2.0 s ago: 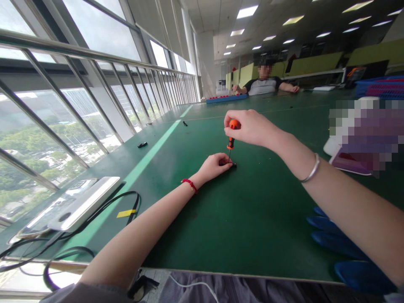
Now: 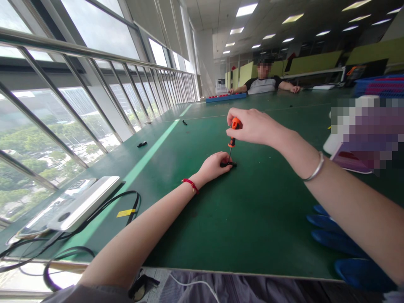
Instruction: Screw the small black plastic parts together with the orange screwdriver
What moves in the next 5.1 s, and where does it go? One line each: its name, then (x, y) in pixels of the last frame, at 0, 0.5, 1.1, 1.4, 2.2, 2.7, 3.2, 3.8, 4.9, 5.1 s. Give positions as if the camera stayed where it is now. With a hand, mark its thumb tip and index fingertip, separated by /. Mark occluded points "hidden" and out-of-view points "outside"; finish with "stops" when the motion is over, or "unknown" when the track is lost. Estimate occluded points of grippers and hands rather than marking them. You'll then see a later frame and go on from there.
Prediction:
orange and black screwdriver: (233, 139) (235, 140) (234, 139) (234, 139) (237, 140) (234, 140) (246, 133) (245, 138) (234, 146) (234, 145)
left hand: (231, 167)/(230, 166) (231, 167)/(230, 166) (231, 167)/(230, 166) (231, 167)/(230, 166) (231, 167)/(230, 165) (230, 167)/(230, 166) (226, 166)/(227, 163) (228, 162)/(227, 162) (231, 152)/(230, 151) (230, 152)/(230, 151)
right hand: (228, 132)/(230, 127) (227, 131)/(232, 132) (225, 128)/(230, 131) (225, 129)/(230, 130) (229, 129)/(234, 131) (228, 133)/(230, 126) (245, 124)/(246, 125) (242, 132)/(242, 134) (238, 153)/(233, 151) (235, 151)/(234, 151)

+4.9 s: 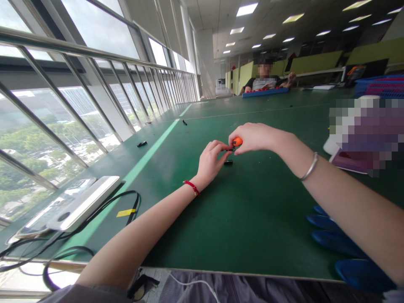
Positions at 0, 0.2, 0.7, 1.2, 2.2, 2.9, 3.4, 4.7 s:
orange and black screwdriver: (234, 146) (234, 146) (236, 143) (253, 129) (247, 136) (247, 140) (246, 139) (280, 144)
small black plastic part: (228, 162) (228, 162) (228, 162) (228, 165) (158, 155) stops
left hand: (231, 152)/(230, 151) (230, 152)/(230, 151) (227, 154)/(228, 153) (230, 167)/(230, 166) (160, 155)/(157, 154) stops
right hand: (237, 153)/(233, 151) (235, 151)/(234, 151) (236, 150)/(235, 149) (249, 133)/(249, 135) (243, 140)/(243, 141) (242, 144)/(243, 147) (243, 141)/(243, 144) (274, 138)/(274, 146)

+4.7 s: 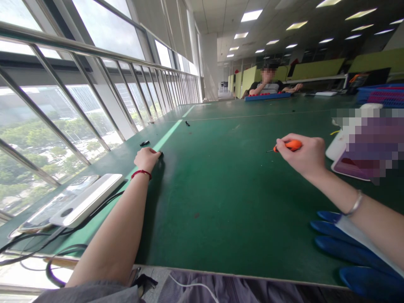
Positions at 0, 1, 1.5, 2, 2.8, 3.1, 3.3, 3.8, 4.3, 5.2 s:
orange and black screwdriver: (283, 147) (281, 148) (276, 147) (272, 153) (268, 158) (266, 159) (265, 159) (266, 159) (264, 156) (249, 140)
small black plastic part: (160, 155) (158, 155) (162, 149) (235, 168) (233, 167) stops
left hand: (160, 155)/(157, 154) (157, 155)/(155, 155) (163, 151)/(161, 150) (234, 168)/(236, 168) stops
right hand: (278, 142)/(277, 149) (275, 143)/(275, 150) (269, 145)/(270, 149) (268, 147)/(269, 154) (264, 152)/(266, 159) (263, 154)/(265, 161) (262, 155)/(264, 161) (262, 155)/(264, 162) (263, 156)/(267, 151) (246, 139)/(247, 126)

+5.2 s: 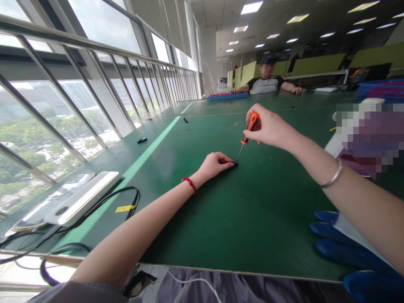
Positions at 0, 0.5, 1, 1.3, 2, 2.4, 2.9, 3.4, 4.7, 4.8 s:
right hand: (244, 136)/(246, 122) (252, 129)/(252, 126) (245, 128)/(251, 133) (249, 131)/(249, 124) (246, 131)/(246, 129) (247, 132)/(247, 128) (251, 130)/(250, 123) (247, 129)/(251, 127) stops

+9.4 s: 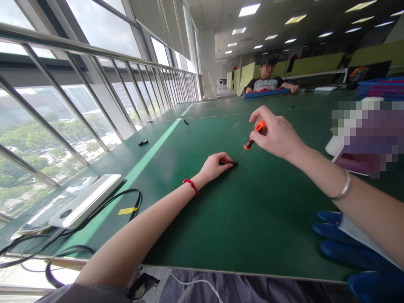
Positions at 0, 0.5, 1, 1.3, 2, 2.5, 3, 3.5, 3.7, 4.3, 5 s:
left hand: (233, 166)/(231, 165) (233, 165)/(232, 165) (233, 165)/(231, 165) (233, 165)/(231, 165) (233, 166)/(231, 165) (233, 166)/(232, 165) (231, 165)/(229, 164) (236, 166)/(233, 167) (227, 162)/(230, 157) (232, 166)/(232, 164) (232, 163)/(233, 165)
right hand: (251, 132)/(249, 125) (247, 129)/(254, 134) (249, 132)/(250, 128) (248, 133)/(250, 129) (249, 134)/(248, 128) (248, 132)/(249, 130) (249, 131)/(253, 136) (249, 132)/(255, 137) (248, 132)/(254, 138) (248, 133)/(253, 139) (248, 134)/(251, 135)

